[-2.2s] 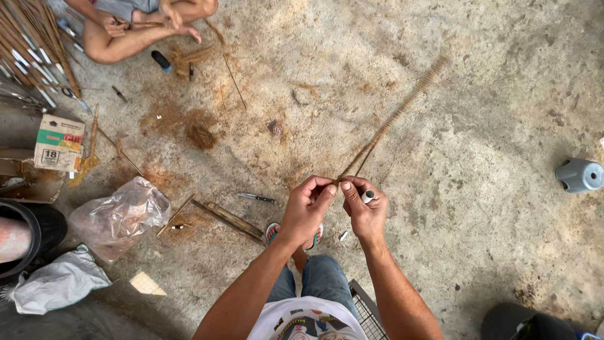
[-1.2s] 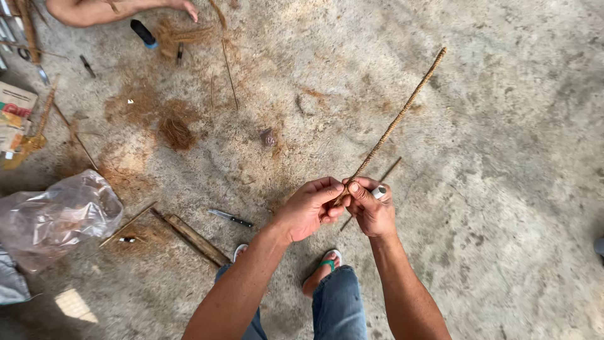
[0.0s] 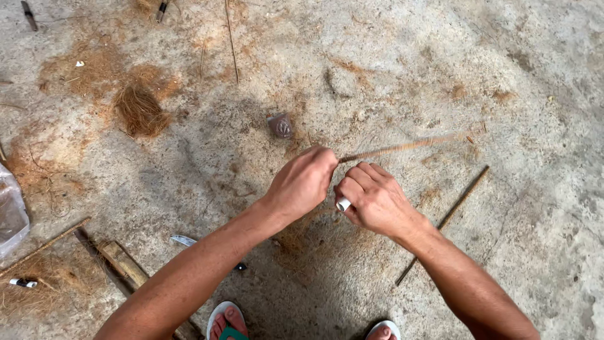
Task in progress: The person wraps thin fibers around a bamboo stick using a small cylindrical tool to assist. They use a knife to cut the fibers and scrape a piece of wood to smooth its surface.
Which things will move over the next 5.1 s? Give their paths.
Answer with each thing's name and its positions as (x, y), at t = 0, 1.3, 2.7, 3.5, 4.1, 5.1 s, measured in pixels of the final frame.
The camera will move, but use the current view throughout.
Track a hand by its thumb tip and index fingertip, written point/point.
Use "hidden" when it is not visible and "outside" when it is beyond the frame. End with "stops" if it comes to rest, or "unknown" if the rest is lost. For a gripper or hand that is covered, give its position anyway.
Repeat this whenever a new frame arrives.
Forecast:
fiber-wrapped bamboo stick: (387, 151) (362, 100) (310, 189) (311, 190) (326, 194) (313, 200)
small white tube tool: (343, 204) (370, 161) (356, 210) (357, 214) (378, 211) (369, 206)
left hand: (326, 164)/(329, 170) (331, 171)/(326, 151) (331, 179)/(331, 175) (335, 180)/(334, 180) (348, 181)/(349, 182) (341, 169)/(344, 170)
right hand: (349, 194)/(352, 194) (344, 159)/(343, 155) (338, 202)/(352, 208) (340, 194)/(346, 190) (356, 184)/(355, 177) (348, 190)/(360, 192)

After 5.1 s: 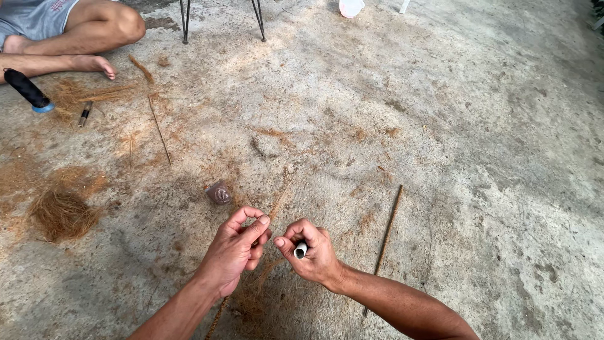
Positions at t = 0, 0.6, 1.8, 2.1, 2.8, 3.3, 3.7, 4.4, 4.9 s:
fiber-wrapped bamboo stick: (245, 260) (249, 261) (208, 286) (204, 280) (228, 235) (218, 233) (222, 255) (243, 256) (246, 246)
small white tube tool: (300, 251) (305, 236) (284, 244) (287, 238) (277, 243) (283, 253) (311, 235) (314, 224) (300, 224)
left hand: (266, 222)/(269, 223) (270, 227)/(271, 231) (253, 286)/(274, 281) (253, 259)/(267, 244) (245, 216)/(248, 218) (239, 200)/(240, 201) (250, 216)/(254, 219) (263, 230)/(269, 239) (265, 232)/(271, 237)
right hand: (277, 241)/(288, 240) (279, 232)/(275, 234) (266, 257)/(263, 250) (276, 236)/(267, 234) (266, 243)/(276, 238) (264, 238)/(279, 240) (285, 234)/(297, 241) (287, 229)/(302, 238) (278, 232)/(296, 240)

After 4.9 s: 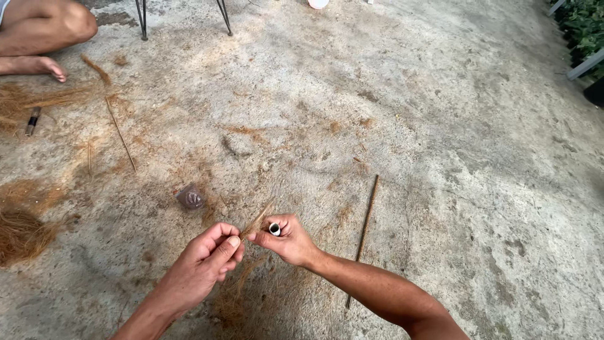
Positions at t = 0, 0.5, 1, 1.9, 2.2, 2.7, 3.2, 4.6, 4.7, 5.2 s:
fiber-wrapped bamboo stick: (217, 257) (218, 259) (217, 257) (216, 257) (215, 256) (205, 255) (205, 259) (209, 269) stops
small white tube tool: (275, 229) (270, 235) (270, 236) (268, 235) (267, 235) (268, 243) (269, 248) (274, 229) stops
left hand: (236, 241)/(244, 245) (241, 241)/(245, 239) (237, 239)/(246, 244) (239, 237)/(245, 241) (239, 235)/(242, 239) (227, 230)/(229, 232) (228, 234)/(231, 236) (236, 234)/(236, 236) (237, 234)/(237, 236) (238, 240)/(241, 233)
right hand: (252, 238)/(271, 245) (248, 243)/(259, 251) (248, 244)/(265, 254) (247, 241)/(264, 254) (247, 240)/(265, 253) (247, 247)/(270, 256) (247, 253)/(268, 262) (255, 233)/(274, 244) stops

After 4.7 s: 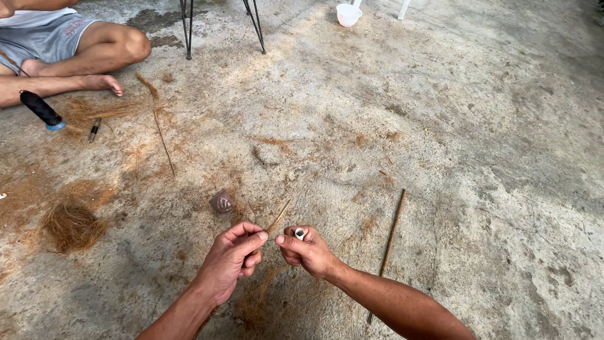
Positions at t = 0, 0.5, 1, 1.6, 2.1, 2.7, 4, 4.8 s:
small white tube tool: (299, 233) (299, 234) (298, 236) (299, 234) (298, 236) (297, 237) (294, 243) (296, 259)
right hand: (281, 236)/(299, 248) (281, 237)/(298, 250) (280, 238)/(297, 251) (281, 237)/(297, 250) (280, 238)/(294, 252) (279, 239)/(295, 252) (274, 247)/(294, 258) (273, 259)/(287, 265)

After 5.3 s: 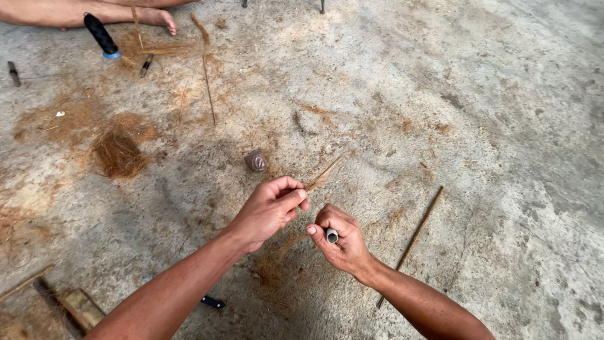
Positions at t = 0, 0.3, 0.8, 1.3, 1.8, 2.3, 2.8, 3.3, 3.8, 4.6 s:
fiber-wrapped bamboo stick: (274, 215) (275, 219) (267, 240) (243, 240) (237, 243) (238, 237) (247, 224) (250, 222) (266, 222) (271, 260)
small white tube tool: (332, 236) (335, 220) (334, 214) (323, 219) (314, 222) (310, 234) (324, 244) (330, 253) (336, 248) (342, 219)
left hand: (303, 194)/(308, 196) (302, 202)/(303, 202) (313, 250)/(308, 256) (296, 251)/(303, 244) (284, 242)/(294, 237) (288, 221)/(287, 215) (296, 206)/(292, 208) (299, 205)/(296, 201) (305, 205)/(306, 204) (318, 276)/(312, 274)
right hand: (308, 230)/(321, 236) (313, 218)/(319, 227) (318, 228)/(328, 234) (305, 225)/(315, 236) (301, 228)/(311, 236) (295, 244)/(306, 235) (304, 243)/(314, 240) (306, 250)/(319, 244) (311, 245)/(322, 247) (330, 234)/(343, 239)

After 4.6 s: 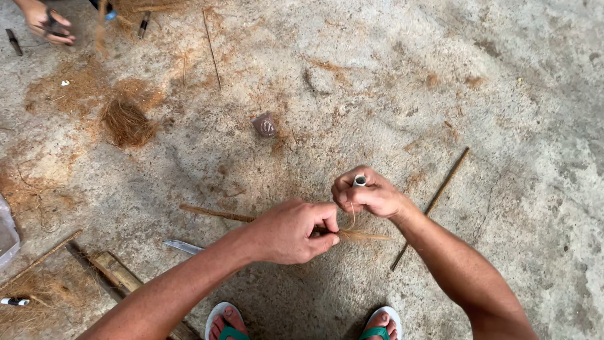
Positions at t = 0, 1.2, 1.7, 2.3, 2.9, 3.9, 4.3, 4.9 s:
fiber-wrapped bamboo stick: (283, 225) (265, 190) (274, 215) (249, 202) (266, 188) (248, 209) (264, 196) (278, 225)
small white tube tool: (360, 181) (335, 205) (334, 173) (316, 198) (347, 177) (325, 212) (329, 220) (352, 174)
left hand: (331, 240)/(326, 238) (303, 164)/(299, 164) (317, 226)/(317, 226) (294, 181)/(292, 184) (304, 166)/(302, 169) (304, 190)/(299, 191) (299, 170)/(301, 170) (328, 232)/(325, 234)
right hand: (347, 198)/(360, 203) (316, 203)/(323, 205) (324, 187)/(330, 192) (304, 200)/(308, 198) (336, 181)/(335, 187) (319, 211)/(323, 204) (307, 218)/(323, 217) (334, 190)/(348, 194)

